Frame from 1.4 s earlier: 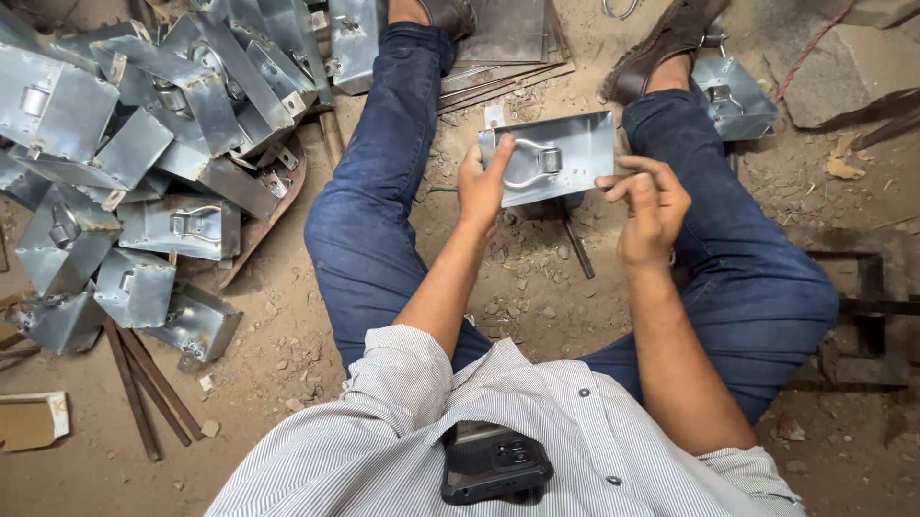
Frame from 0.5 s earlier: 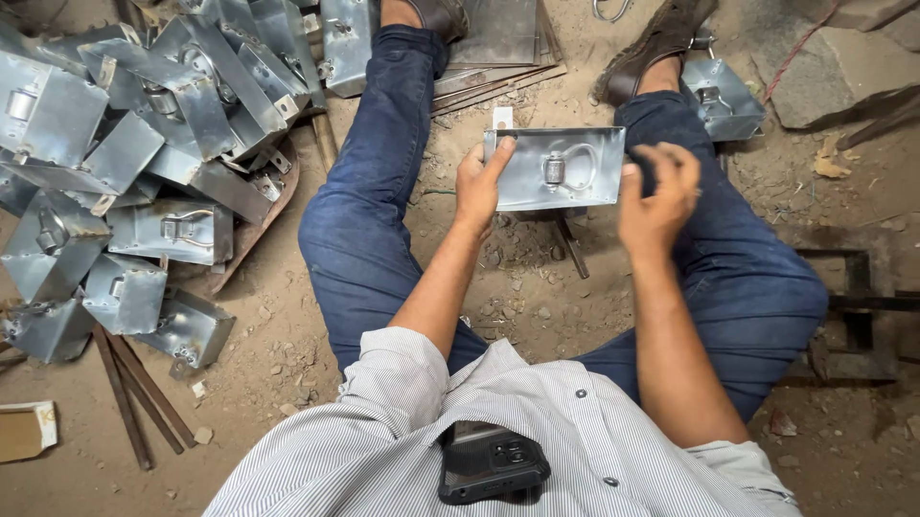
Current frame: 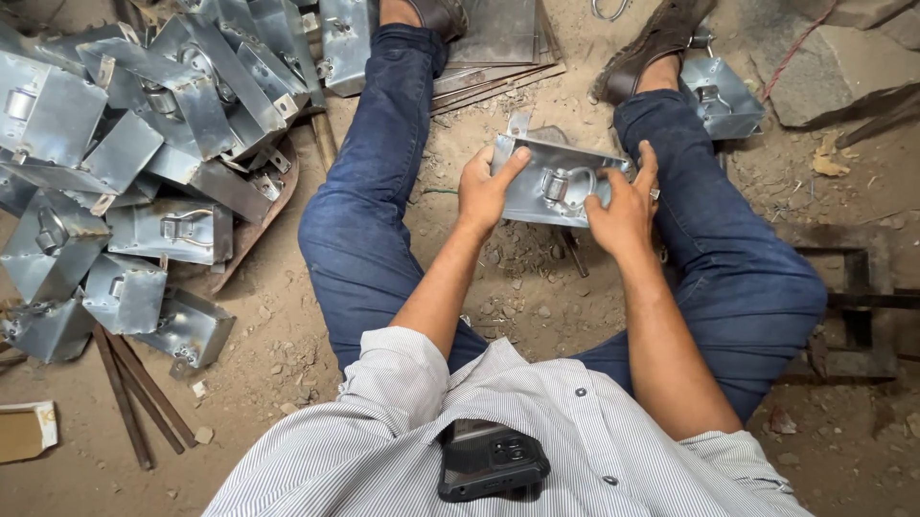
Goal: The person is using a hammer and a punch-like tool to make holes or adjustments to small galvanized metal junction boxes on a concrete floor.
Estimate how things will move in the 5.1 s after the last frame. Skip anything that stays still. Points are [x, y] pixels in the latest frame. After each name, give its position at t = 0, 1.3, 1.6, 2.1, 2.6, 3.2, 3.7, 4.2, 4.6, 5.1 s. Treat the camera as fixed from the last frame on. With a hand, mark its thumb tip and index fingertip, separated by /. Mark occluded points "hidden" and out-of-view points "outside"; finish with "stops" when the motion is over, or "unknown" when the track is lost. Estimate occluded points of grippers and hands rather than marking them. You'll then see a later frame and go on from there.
galvanized metal box with ring handle: [558, 182] [413, 160] [252, 220] [38, 195] [34, 229] [28, 279] stops
ball-peen hammer with metal handle: [568, 238] [568, 238] [568, 238] [568, 238] [580, 222] [579, 217] [583, 215] [578, 211] stops
left hand: [525, 152]/[518, 163] [322, 166]/[345, 149] [168, 258]/[203, 214] outside/[20, 229] outside/[0, 188] [129, 149]/[55, 130] [516, 164]/[501, 135] [559, 222]/[552, 209] [584, 234]/[569, 218] [581, 239]/[573, 213]
right hand: [592, 199]/[599, 175] [621, 180]/[611, 185] [601, 193]/[595, 195] [592, 209]/[587, 214] [583, 212]/[580, 216] [569, 219]/[567, 220] [568, 218]/[569, 222] [558, 228]/[565, 222] [535, 258]/[563, 190] [527, 263]/[574, 191]

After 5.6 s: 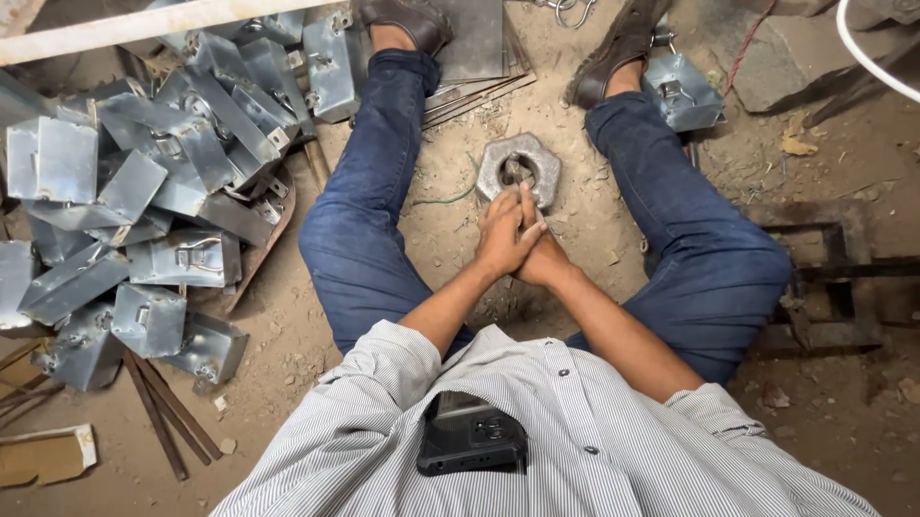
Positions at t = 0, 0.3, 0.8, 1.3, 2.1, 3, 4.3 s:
left hand: [543, 228]/[532, 201] [543, 230]/[536, 203] [546, 225]/[532, 200] [544, 223]/[530, 205] [542, 214]/[522, 174] [546, 228]/[547, 182] [547, 237]/[550, 184]
right hand: [493, 253]/[519, 188] [492, 257]/[517, 191] [497, 258]/[529, 183] [508, 258]/[523, 188] [531, 209]/[536, 179] [501, 222]/[520, 181] [501, 220]/[520, 177]

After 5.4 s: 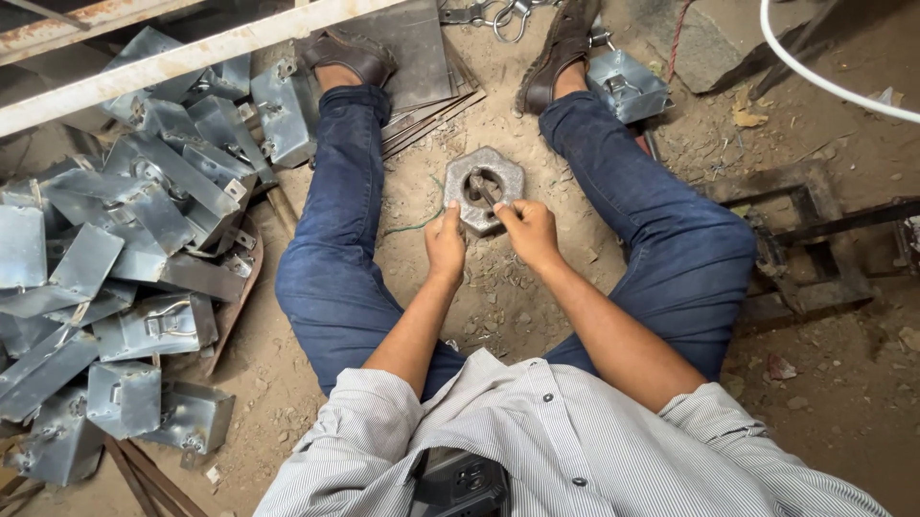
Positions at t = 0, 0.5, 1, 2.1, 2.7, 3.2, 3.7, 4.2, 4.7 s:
galvanized metal box with ring handle: [627, 86] [627, 86] [627, 86] [627, 86] [648, 61] [658, 30] [496, 180] [501, 190] [516, 195]
ball-peen hammer with metal handle: [496, 205] [496, 203] [495, 203] [529, 236] stops
left hand: [454, 204]/[460, 232] [462, 207]/[469, 199] [473, 204]/[476, 206] [476, 211]/[472, 199] [482, 217]/[483, 209] [483, 212]/[478, 204] [442, 203]/[416, 191] [467, 215]/[443, 199] [469, 215]/[449, 203]
right hand: [498, 205]/[510, 231] [493, 204]/[500, 223] [488, 207]/[494, 223] [670, 50]/[684, 60] [658, 63]/[662, 71] [676, 55]/[701, 49] [536, 174]/[544, 142] [538, 198]/[549, 170] [545, 227]/[565, 220]

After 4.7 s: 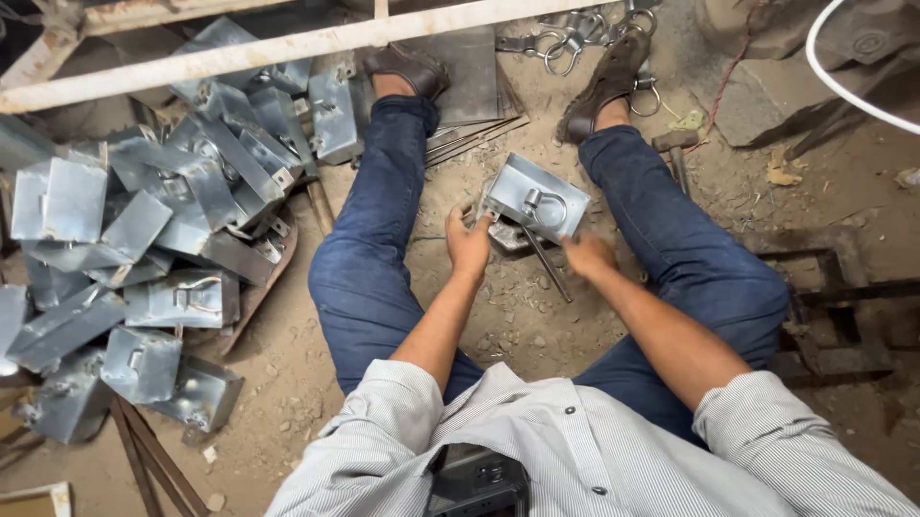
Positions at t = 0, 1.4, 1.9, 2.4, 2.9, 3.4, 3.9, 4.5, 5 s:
galvanized metal box with ring handle: [536, 198] [536, 187] [536, 187] [537, 187] [523, 181] [510, 177] [501, 177] [468, 194] [489, 210]
ball-peen hammer with metal handle: [540, 254] [532, 246] [580, 190] [642, 177] [644, 164] [604, 178] [592, 185] stops
left hand: [487, 215]/[469, 202] [456, 189]/[444, 172] [523, 234]/[514, 205] [587, 226]/[581, 186] [555, 207]/[541, 167] [516, 183]/[511, 160] [510, 180]/[503, 165] [474, 203]/[421, 204] [466, 206]/[450, 198]
right hand: [557, 237]/[576, 233] [542, 263]/[543, 251] [576, 224]/[570, 230] [634, 196]/[627, 215] [634, 188]/[632, 212] [593, 203]/[599, 220] [589, 208]/[592, 216] stops

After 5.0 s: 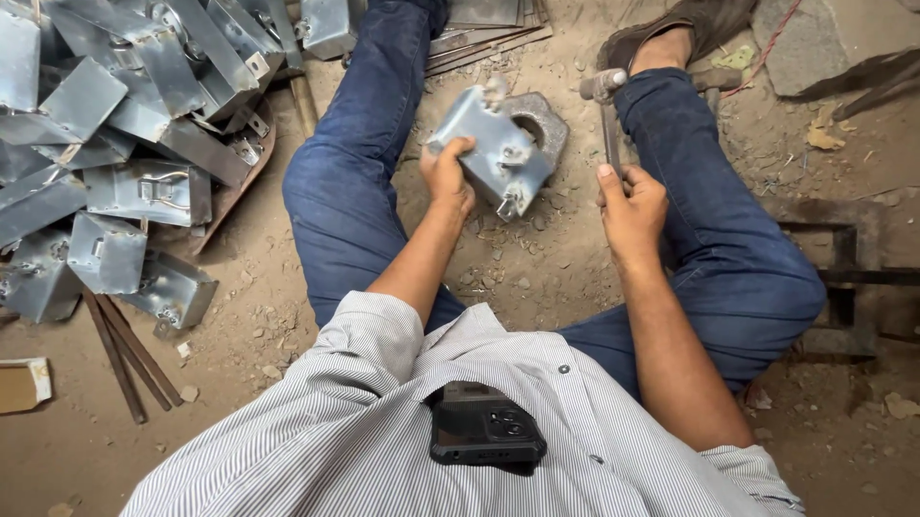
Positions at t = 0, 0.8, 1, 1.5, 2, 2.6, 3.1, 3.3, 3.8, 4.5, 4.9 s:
galvanized metal box with ring handle: [492, 151] [515, 178] [511, 182] [518, 182] [516, 183] [515, 188] [520, 186] [519, 187] [515, 182] stops
ball-peen hammer with metal handle: [609, 141] [566, 164] [566, 139] [574, 136] [580, 125] [571, 136] [569, 151] [568, 157] [577, 160] [578, 150] [581, 145]
left hand: [468, 140]/[452, 127] [489, 145]/[481, 157] [483, 152]/[483, 156] [495, 149]/[488, 152] [498, 156]/[493, 157] [499, 159]/[486, 163] [502, 154]/[484, 163] stops
right hand: [602, 166]/[599, 176] [566, 181]/[566, 190] [570, 162]/[562, 163] [577, 157]/[575, 167] [579, 152]/[575, 159] [569, 159]/[572, 153] [570, 169]/[571, 167] [571, 173]/[574, 171] [583, 176]/[590, 176] [584, 181]/[588, 158] [586, 181]/[585, 149]

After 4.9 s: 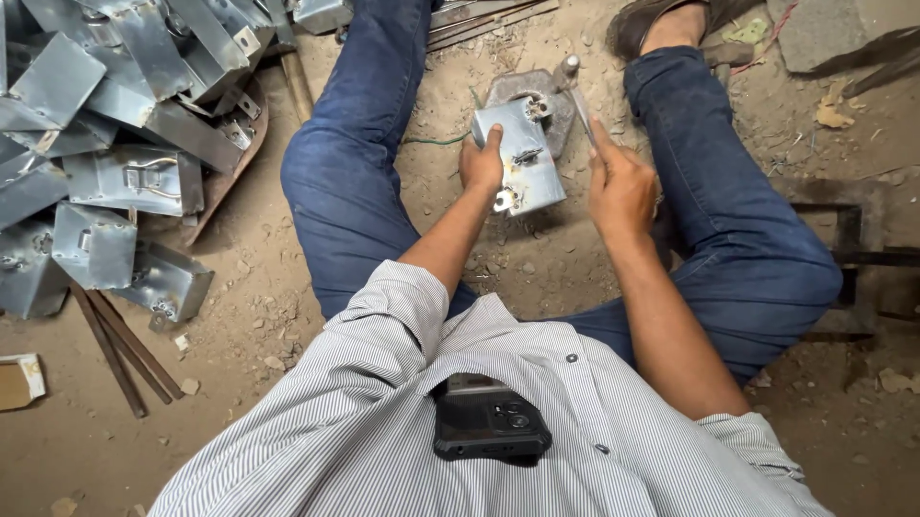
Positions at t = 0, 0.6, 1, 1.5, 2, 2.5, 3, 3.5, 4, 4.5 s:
galvanized metal box with ring handle: [519, 157] [519, 155] [519, 158] [523, 160] [522, 160] [526, 156] [525, 142] stops
ball-peen hammer with metal handle: [585, 119] [566, 140] [574, 128] [573, 123] [569, 128] [581, 139] [611, 95] [597, 129] [605, 125] [584, 143]
left hand: [496, 128]/[480, 135] [497, 128]/[481, 134] [498, 126]/[481, 134] [503, 129]/[482, 136] [503, 128]/[484, 140] [504, 127]/[490, 145] [505, 124]/[489, 135] [509, 119]/[498, 118] [509, 121]/[496, 119] [503, 122]/[490, 118]
right hand: [591, 157]/[589, 123] [577, 167]/[575, 137] [582, 168]/[576, 129] [576, 155]/[577, 121] [576, 161]/[578, 120] [577, 160]/[599, 119] [609, 131]/[625, 101] [603, 155]/[605, 146] [612, 153]/[618, 127] [593, 162]/[600, 135]

